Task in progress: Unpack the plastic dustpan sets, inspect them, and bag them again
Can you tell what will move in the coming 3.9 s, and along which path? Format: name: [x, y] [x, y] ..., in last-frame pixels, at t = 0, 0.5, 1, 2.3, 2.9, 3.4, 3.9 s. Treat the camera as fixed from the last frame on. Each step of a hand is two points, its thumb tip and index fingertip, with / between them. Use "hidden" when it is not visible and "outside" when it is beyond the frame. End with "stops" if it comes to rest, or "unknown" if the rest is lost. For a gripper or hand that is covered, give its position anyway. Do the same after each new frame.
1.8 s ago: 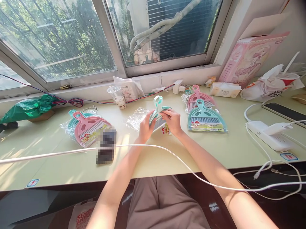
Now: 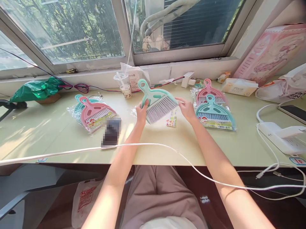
teal dustpan and brush set: [158, 104] [153, 102] [161, 105] [162, 100] [164, 101] [164, 109] [163, 107]
yellow paper label: [172, 120] [175, 119] [169, 106] [167, 105] [168, 103] [171, 107] [170, 105]
clear plastic bag: [135, 112] [135, 112] [135, 112] [135, 112] [142, 104] [136, 102] [136, 100]
left hand: [149, 100]/[150, 103] [147, 105]/[146, 101] [157, 107]/[156, 103] [161, 109]/[153, 97] [147, 109]/[146, 102] [142, 111]/[142, 106] [137, 108]/[140, 103]
right hand: [176, 101]/[173, 100] [175, 116]/[175, 112] [172, 103]/[174, 104] [167, 105]/[167, 104] [168, 107]/[169, 106] [171, 110]/[171, 108] [170, 108]/[169, 107]

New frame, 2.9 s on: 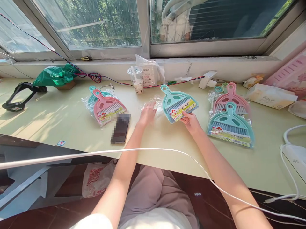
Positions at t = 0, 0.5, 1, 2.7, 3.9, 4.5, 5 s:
teal dustpan and brush set: [178, 104] [176, 112] [177, 111] [182, 100] [180, 101] [171, 103] [167, 107]
clear plastic bag: [155, 105] [148, 101] [148, 99] [178, 98] [176, 100] [169, 101] [166, 104]
left hand: [159, 110]/[158, 102] [153, 110]/[154, 104] [149, 107]/[152, 101] unknown
right hand: [182, 111]/[182, 110] [185, 115]/[184, 113] [184, 114]/[183, 112] [183, 111]/[185, 110] [182, 112]/[184, 112] [173, 115]/[173, 115] [170, 117]/[170, 116]

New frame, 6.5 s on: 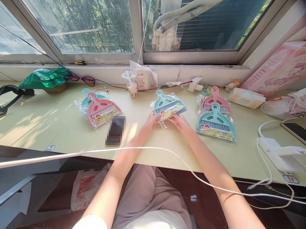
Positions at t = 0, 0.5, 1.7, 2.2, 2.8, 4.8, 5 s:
teal dustpan and brush set: [168, 106] [158, 104] [163, 111] [164, 112] [168, 106] [79, 125] [81, 127]
yellow paper label: [171, 113] [161, 109] [164, 116] [163, 117] [168, 114] [91, 131] [91, 132]
clear plastic bag: [167, 107] [158, 106] [162, 113] [164, 113] [168, 107] [81, 126] [83, 128]
left hand: [163, 115]/[162, 111] [154, 112]/[152, 108] [158, 116]/[157, 112] [158, 115]/[158, 113] [160, 118]/[161, 107] [85, 137]/[74, 135] [83, 140]/[73, 139]
right hand: [170, 111]/[170, 112] [168, 118]/[167, 115] [172, 119]/[170, 110] [173, 115]/[171, 116] [175, 112]/[177, 109] [170, 113]/[167, 113] [170, 113]/[167, 113]

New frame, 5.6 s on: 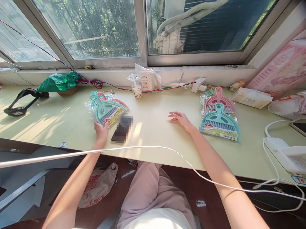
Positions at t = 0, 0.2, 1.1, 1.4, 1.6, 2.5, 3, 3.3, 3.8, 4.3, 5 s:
teal dustpan: [220, 123] [220, 123] [184, 116] [174, 114] [170, 108] [167, 102] [169, 107] [172, 109] [188, 99] [166, 105] [175, 112]
small teal brush: [219, 122] [219, 122] [185, 116] [174, 114] [170, 107] [167, 102] [168, 107] [173, 109] [188, 99] [167, 105] [177, 113]
yellow paper label: [220, 132] [220, 132] [182, 126] [171, 124] [167, 118] [173, 112] [173, 116] [180, 113] [192, 109] [176, 118] [181, 118]
clear plastic bag: [220, 125] [220, 125] [183, 118] [172, 116] [168, 109] [165, 99] [163, 101] [148, 100] [150, 105] stops
left hand: [108, 123]/[101, 122] [114, 120]/[98, 117] [171, 110]/[174, 111] unknown

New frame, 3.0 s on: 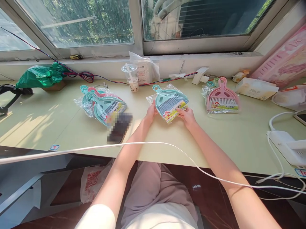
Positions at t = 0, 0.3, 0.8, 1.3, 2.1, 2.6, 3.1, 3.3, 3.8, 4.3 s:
teal dustpan: [170, 102] [173, 104] [190, 92] [167, 100] [176, 107] [150, 95] [155, 117] stops
small teal brush: [169, 101] [174, 103] [190, 92] [168, 100] [179, 109] [178, 113] [180, 121] stops
yellow paper label: [175, 112] [184, 109] [197, 104] [179, 115] [188, 117] [199, 119] [199, 119] [199, 119] [199, 119] hidden
clear plastic bag: [164, 96] [147, 95] [150, 101] stops
left hand: [155, 99]/[160, 100] [138, 100]/[142, 96] [143, 98]/[130, 95] [162, 102]/[156, 94] [174, 113]/[173, 103] [133, 92]/[139, 93] [147, 104]/[147, 105] [137, 99]/[140, 97] [128, 100]/[131, 96] [153, 106]/[150, 108]
right hand: [176, 108]/[179, 107] [183, 106]/[186, 104] [192, 102]/[196, 102] [178, 111]/[180, 104] [176, 107]/[178, 109] [180, 105]/[180, 107] [178, 111]/[183, 117] [197, 98]/[194, 101] [226, 97]/[221, 96] [182, 113]/[182, 112]

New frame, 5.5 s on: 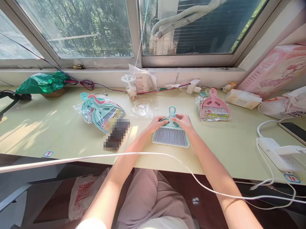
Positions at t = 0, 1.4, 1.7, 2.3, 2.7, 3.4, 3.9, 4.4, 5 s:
teal dustpan: [171, 132] [158, 112] [164, 114] [163, 111] [169, 110] [177, 109] [170, 115] [166, 116] [165, 117]
small teal brush: [171, 130] [158, 113] [164, 112] [162, 109] [167, 108] [176, 108] [170, 114] [167, 115] [165, 116]
yellow paper label: hidden hidden [172, 119] [167, 117] [171, 116] [180, 115] [174, 120] stops
clear plastic bag: [142, 110] [142, 110] [142, 110] [142, 110] [138, 110] [149, 111] [142, 103] [147, 101] [153, 105]
left hand: [171, 121]/[171, 122] [154, 111]/[155, 109] [162, 115]/[162, 109] [162, 119]/[159, 106] [154, 110]/[151, 103] [151, 117]/[156, 116] [143, 115]/[145, 103] [147, 116]/[151, 103] [148, 111]/[145, 99]

